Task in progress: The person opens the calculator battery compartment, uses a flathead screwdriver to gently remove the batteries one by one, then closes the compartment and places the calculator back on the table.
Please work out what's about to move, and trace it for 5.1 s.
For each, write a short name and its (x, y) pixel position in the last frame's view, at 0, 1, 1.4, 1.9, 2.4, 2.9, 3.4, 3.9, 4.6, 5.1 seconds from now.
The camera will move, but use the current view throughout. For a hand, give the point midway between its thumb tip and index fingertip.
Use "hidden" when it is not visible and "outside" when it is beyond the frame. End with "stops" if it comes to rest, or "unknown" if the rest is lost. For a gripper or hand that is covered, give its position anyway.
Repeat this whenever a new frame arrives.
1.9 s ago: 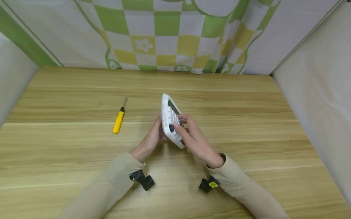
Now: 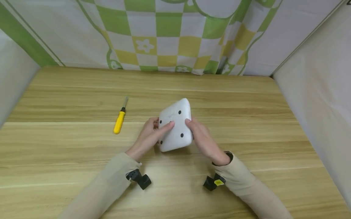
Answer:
left hand: (163, 120) (156, 119) (154, 119) (155, 120) (155, 121) stops
right hand: (179, 118) (185, 118) (185, 120) (184, 123) (184, 124) (184, 126) (184, 125) stops

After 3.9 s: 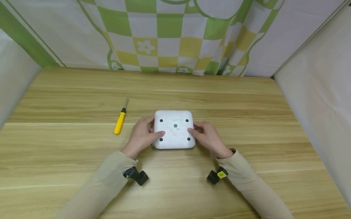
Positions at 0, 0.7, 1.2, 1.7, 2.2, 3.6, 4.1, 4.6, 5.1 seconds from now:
white battery cover: (174, 116) (174, 116) (174, 116) (174, 116) (173, 117) (173, 114) (173, 112) (178, 108) (191, 108)
right hand: (185, 126) (185, 126) (184, 124) (177, 119) (170, 118) (171, 113) (172, 111) (178, 108) (190, 107)

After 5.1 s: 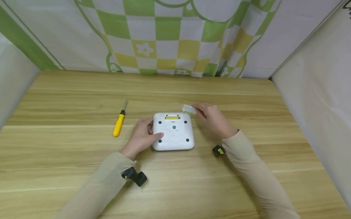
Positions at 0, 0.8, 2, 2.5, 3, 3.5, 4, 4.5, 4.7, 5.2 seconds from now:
white battery cover: (189, 109) (207, 115) (209, 118) (208, 119) (209, 119) stops
right hand: (189, 109) (205, 114) (208, 121) (207, 124) (207, 124) (194, 125) (182, 131) (178, 134) stops

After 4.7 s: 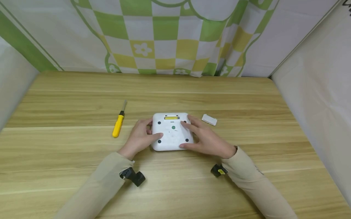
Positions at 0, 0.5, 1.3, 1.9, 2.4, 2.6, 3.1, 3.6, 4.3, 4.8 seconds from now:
yellow-handled screwdriver: (120, 120) (120, 120) (123, 110) (121, 117) (120, 117) (119, 116) (126, 112) (137, 118) (146, 116) (148, 114)
left hand: (153, 126) (150, 124) (128, 119) (119, 114) (117, 117) (117, 116) (123, 110) (136, 118) (146, 117) (147, 116)

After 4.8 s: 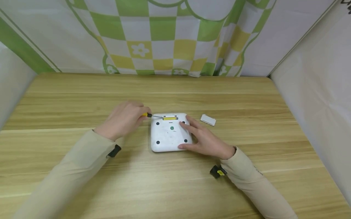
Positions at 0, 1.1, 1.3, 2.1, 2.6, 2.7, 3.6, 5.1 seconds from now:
yellow-handled screwdriver: (146, 114) (160, 116) (160, 116) (142, 114) (142, 116) (142, 116) (143, 116) (160, 116)
left hand: (145, 117) (148, 114) (149, 112) (143, 115) (142, 117) (143, 117) (143, 117) (151, 113)

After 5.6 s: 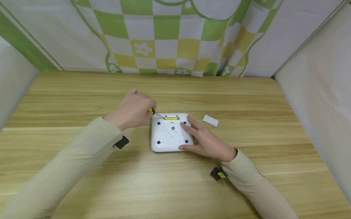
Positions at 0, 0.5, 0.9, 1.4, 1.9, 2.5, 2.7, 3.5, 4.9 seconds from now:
yellow-handled screwdriver: (152, 111) (145, 113) (146, 114) (149, 113) (162, 117) (154, 111) (150, 112) (144, 116) (159, 118)
left hand: (147, 112) (145, 115) (146, 116) (146, 115) (151, 114) (148, 113) (147, 114) (144, 117) (153, 121)

